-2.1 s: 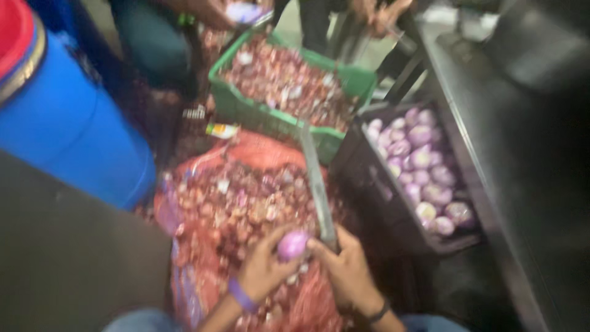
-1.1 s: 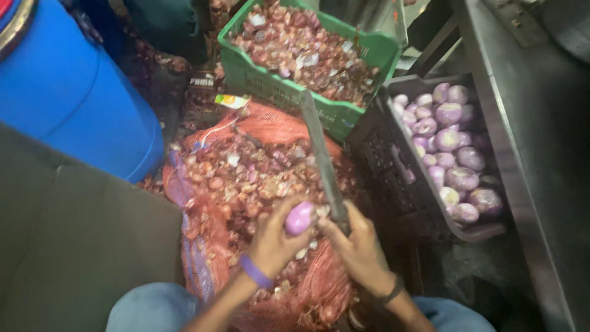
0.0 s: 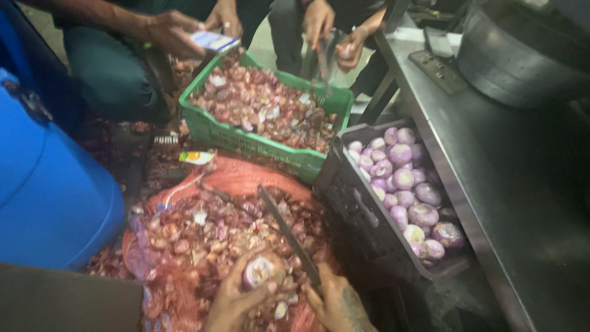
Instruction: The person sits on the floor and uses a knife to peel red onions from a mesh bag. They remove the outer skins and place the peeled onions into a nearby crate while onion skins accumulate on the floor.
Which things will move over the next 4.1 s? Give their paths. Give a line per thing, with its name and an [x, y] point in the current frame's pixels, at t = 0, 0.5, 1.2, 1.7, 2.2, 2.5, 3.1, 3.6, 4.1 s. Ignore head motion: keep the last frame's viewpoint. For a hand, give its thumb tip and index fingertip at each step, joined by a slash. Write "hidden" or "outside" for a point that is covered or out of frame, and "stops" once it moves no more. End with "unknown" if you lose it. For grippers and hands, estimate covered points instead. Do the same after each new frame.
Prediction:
long knife: [289, 235] [287, 224] [283, 218] [294, 216] [311, 218] [291, 228] [306, 210] [280, 227] [299, 215]
red onion: [263, 273] [267, 267] [269, 270] [274, 280] [274, 280] [277, 291] [277, 274] [270, 275] [279, 280]
left hand: [273, 286]/[267, 246] [284, 288]/[271, 244] [287, 294]/[273, 249] [285, 285]/[283, 265] [282, 282]/[284, 260] [282, 271]/[287, 264] [291, 291]/[275, 257] [287, 282]/[261, 265] [295, 291]/[271, 267]
right hand: [307, 288]/[315, 267] [303, 283]/[312, 282] [309, 274]/[316, 276] [295, 284]/[297, 279] [311, 271]/[314, 272] [296, 280]/[293, 277] [309, 274]/[311, 268] [306, 276]/[314, 281] [304, 271]/[303, 270]

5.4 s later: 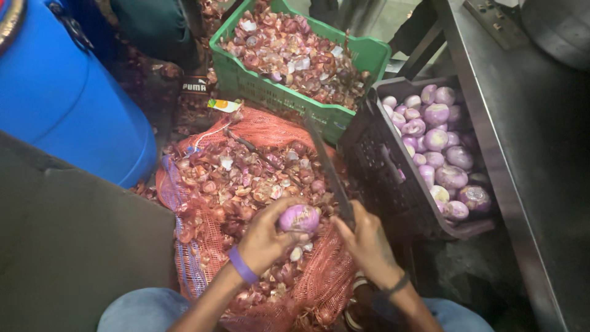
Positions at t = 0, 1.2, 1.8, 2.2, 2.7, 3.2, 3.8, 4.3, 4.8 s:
long knife: [329, 171] [313, 176] [337, 188] [352, 196] [371, 206] [332, 223] [329, 183] [306, 184] [317, 178]
red onion: [300, 219] [285, 219] [300, 205] [417, 137] [446, 156] stops
left hand: [308, 239]/[304, 208] [288, 208]/[294, 197] [311, 205]/[310, 185] [409, 169]/[416, 137] [307, 216]/[308, 210] [344, 194]/[342, 172] [324, 226]/[322, 219] [309, 223]/[306, 225] [305, 214]/[302, 216]
right hand: [333, 217]/[338, 214] [325, 215]/[322, 225] [304, 270]/[302, 263] [327, 258]/[326, 251] [385, 254]/[401, 250] [358, 282]/[369, 263] [331, 245]/[341, 221] [310, 250]/[316, 220] [303, 244]/[310, 213]

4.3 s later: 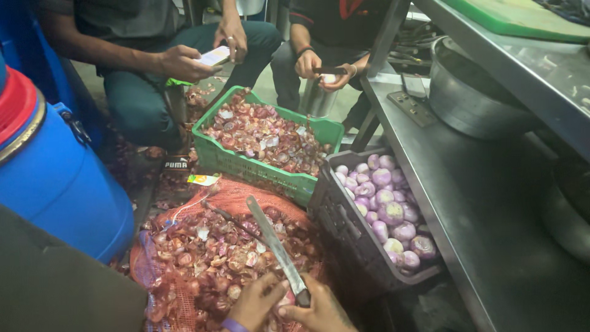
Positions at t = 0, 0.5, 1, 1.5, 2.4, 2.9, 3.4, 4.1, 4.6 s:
long knife: [277, 247] [287, 240] [283, 242] [276, 245] [276, 245] [268, 262] [270, 253] [296, 229] [290, 221]
red onion: [284, 297] [282, 296] [278, 300] [276, 292] [266, 274] [255, 269] [258, 254] [277, 287] [277, 275]
left hand: [284, 287]/[280, 290] [278, 277]/[275, 279] [241, 261]/[244, 255] [285, 273]/[295, 272] [257, 249]/[276, 254] [247, 246]/[269, 253] [248, 239]/[261, 239] [282, 268]/[286, 277] [278, 274]/[284, 261]
right hand: [283, 313]/[288, 282] [275, 307]/[283, 276] [277, 306]/[277, 280] [275, 300]/[281, 279] [296, 311]/[293, 312] [283, 330]/[281, 331] [285, 319]/[287, 313] [291, 289]/[299, 288] [281, 294]/[291, 282]

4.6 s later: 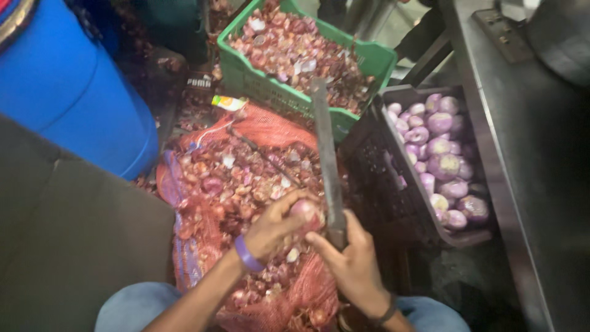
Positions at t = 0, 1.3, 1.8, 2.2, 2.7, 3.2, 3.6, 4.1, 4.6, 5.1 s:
long knife: [327, 161] [332, 159] [328, 165] [301, 180] [297, 201] [272, 189] [332, 155] [327, 172] [346, 156] [342, 154]
red onion: [306, 216] [292, 200] [290, 205] [289, 214] [283, 204] [288, 215] [314, 212] [300, 205] [319, 218] [311, 223]
left hand: [308, 215]/[315, 202] [304, 214]/[299, 191] [275, 183]/[300, 196] [276, 186]/[301, 201] [276, 183]/[294, 197] [293, 189]/[301, 187] [304, 205]/[309, 192] [289, 188]/[306, 193] [298, 215]/[299, 203] [308, 227]/[321, 209]
right hand: [310, 236]/[321, 225] [312, 225]/[319, 213] [324, 230]/[319, 225] [316, 247]/[311, 252] [303, 266]/[300, 268] [295, 268]/[293, 260] [318, 233]/[329, 212] [317, 235]/[324, 219] [322, 236]/[330, 210] [326, 236]/[331, 208]

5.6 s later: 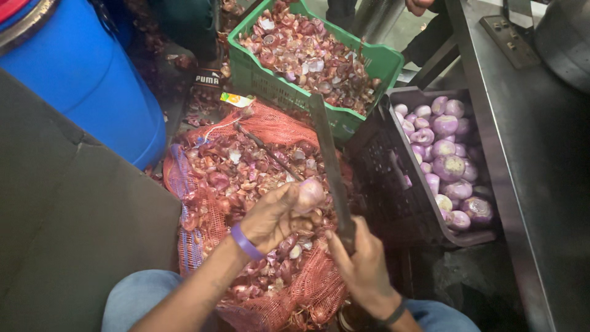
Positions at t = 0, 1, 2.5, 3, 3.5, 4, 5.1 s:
long knife: [332, 171] [328, 170] [305, 166] [355, 145] [316, 168] [354, 154] [300, 174]
red onion: [308, 195] [309, 198] [308, 202] [313, 209] [310, 206] [312, 209] [302, 204]
left hand: [291, 187]/[314, 187] [306, 201]/[317, 189] [297, 192]/[314, 196] [306, 203]/[319, 198] [311, 212]/[316, 198] [314, 222]/[314, 195] [314, 217]/[308, 194]
right hand: [329, 234]/[337, 232] [325, 234]/[331, 232] [330, 218]/[334, 224] [338, 205]/[339, 209] [339, 214]/[346, 221] [343, 210]/[346, 208] [330, 225]/[336, 226]

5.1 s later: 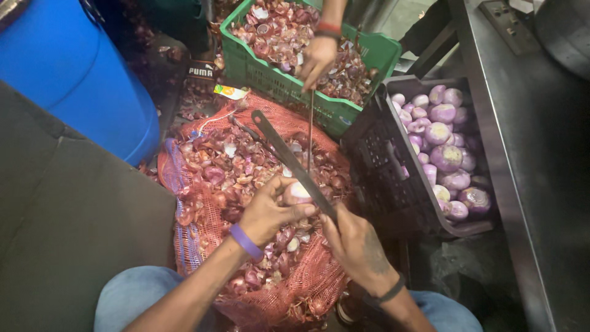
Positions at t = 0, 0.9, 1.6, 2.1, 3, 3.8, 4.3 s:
long knife: [295, 166] [312, 163] [290, 166] [317, 162] [331, 163] [337, 155] [327, 163]
red onion: [298, 196] [302, 197] [305, 203] [307, 200] [310, 202] [304, 193] [307, 193]
left hand: [310, 210]/[304, 186] [293, 189]/[310, 188] [301, 197]/[314, 197] [300, 198]/[314, 188] [301, 202]/[319, 186] [296, 192]/[314, 181] [301, 190]/[317, 182]
right hand: [326, 217]/[333, 218] [327, 217]/[329, 225] [326, 218]/[333, 222] [330, 216]/[335, 225] [337, 213]/[343, 211] [328, 230]/[340, 211] [314, 225]/[319, 212]

